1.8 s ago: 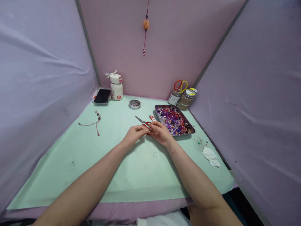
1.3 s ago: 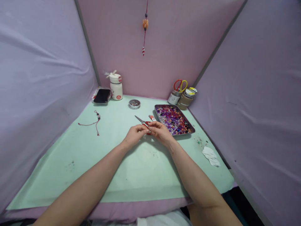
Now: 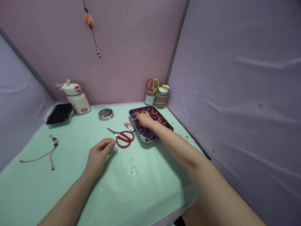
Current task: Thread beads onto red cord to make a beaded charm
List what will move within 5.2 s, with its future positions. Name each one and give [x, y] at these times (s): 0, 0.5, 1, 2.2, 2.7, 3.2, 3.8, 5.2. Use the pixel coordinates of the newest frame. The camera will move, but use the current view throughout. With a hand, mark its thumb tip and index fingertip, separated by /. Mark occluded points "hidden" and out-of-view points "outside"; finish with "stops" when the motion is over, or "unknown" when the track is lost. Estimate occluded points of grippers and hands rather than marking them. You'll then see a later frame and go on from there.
tiny pale bead: hidden [132, 116] [120, 136] [119, 137] [115, 142] hidden hidden hidden
right hand: [139, 122]/[137, 124] [134, 118]/[132, 118] [120, 136]/[122, 134] [119, 139]/[122, 135] [117, 143]/[120, 136] [117, 140]/[117, 139] [116, 142]/[117, 142] [118, 140]/[119, 141]

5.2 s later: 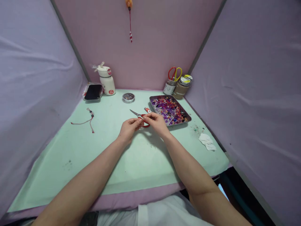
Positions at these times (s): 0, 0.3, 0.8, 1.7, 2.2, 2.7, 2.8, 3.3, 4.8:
left hand: [143, 119]/[143, 121] [137, 117]/[137, 118] [130, 116]/[130, 116] [131, 117]/[131, 116] [134, 117]/[133, 117] [145, 122]/[144, 123] [145, 122]/[145, 124] [142, 123]/[144, 124] [139, 123]/[142, 119]
right hand: [144, 117]/[144, 119] [144, 117]/[143, 117] [139, 126]/[139, 122] [137, 125]/[139, 122] [137, 125]/[139, 123] [143, 118]/[142, 119] [143, 118]/[142, 120] [146, 115]/[146, 117] [146, 119]/[143, 122]

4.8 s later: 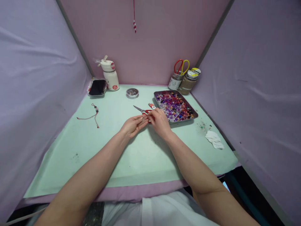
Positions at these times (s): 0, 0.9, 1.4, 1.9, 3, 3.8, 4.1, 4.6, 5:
clear thread with small pale bead cluster: [146, 119] [146, 119] [146, 119] [145, 119] [148, 123] [150, 128] [150, 123] [146, 118] [147, 117]
left hand: [143, 118]/[146, 115] [144, 119]/[147, 116] [144, 119]/[147, 117] [145, 118]/[148, 118] [148, 121]/[150, 122] [150, 126]/[152, 127] [147, 122]/[151, 122] [140, 114]/[147, 115] [144, 117]/[147, 113]
right hand: [150, 115]/[147, 118] [149, 116]/[147, 118] [148, 117]/[146, 118] [147, 119]/[145, 117] [148, 116]/[146, 117] [148, 116]/[149, 119] [151, 110]/[153, 115] [153, 108]/[154, 112] [154, 108]/[155, 111]

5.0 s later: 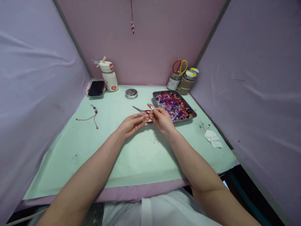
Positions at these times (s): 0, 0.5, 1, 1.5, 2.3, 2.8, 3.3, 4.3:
left hand: [143, 117]/[146, 113] [142, 114]/[144, 112] [139, 114]/[141, 110] [138, 113]/[140, 110] [139, 114]/[142, 110] [141, 116]/[144, 112] [139, 114]/[142, 111] [140, 115]/[144, 112]
right hand: [153, 108]/[154, 111] [150, 109]/[152, 111] [148, 110]/[149, 112] [147, 112]/[148, 114] [152, 112]/[152, 110] [149, 114]/[148, 116] [177, 96]/[162, 95] [153, 114]/[150, 114]

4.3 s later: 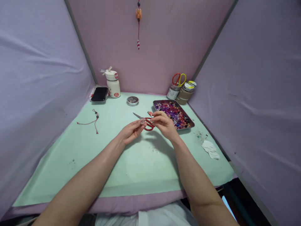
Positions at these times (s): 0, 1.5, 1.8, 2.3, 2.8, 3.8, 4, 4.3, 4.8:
left hand: [140, 122]/[145, 120] [142, 123]/[145, 121] [142, 123]/[145, 121] [143, 124]/[146, 121] [143, 124]/[146, 122] [146, 125]/[146, 121] stops
right hand: [153, 122]/[151, 122] [149, 128]/[147, 128] [149, 128]/[147, 128] [149, 127]/[147, 128] [148, 128]/[147, 128] [148, 125]/[147, 126] [149, 125]/[147, 126] [148, 125]/[147, 127] [148, 126]/[146, 124]

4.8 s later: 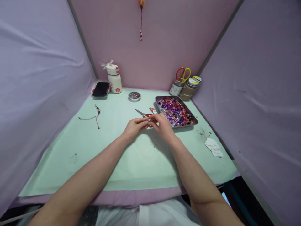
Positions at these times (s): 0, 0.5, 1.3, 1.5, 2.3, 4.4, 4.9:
clear thread with small pale bead cluster: [149, 121] [145, 121] [141, 120] [140, 125] [143, 123] hidden hidden
left hand: [149, 122]/[150, 119] [147, 117]/[149, 121] [139, 114]/[140, 117] [134, 112]/[134, 115] [140, 117]/[141, 120] [162, 108]/[149, 99] [133, 89]/[141, 101]
right hand: [149, 122]/[148, 119] [148, 122]/[147, 120] [150, 123]/[150, 126] [153, 124]/[151, 127] [149, 118]/[150, 120] [131, 103]/[129, 93] [132, 114]/[132, 101]

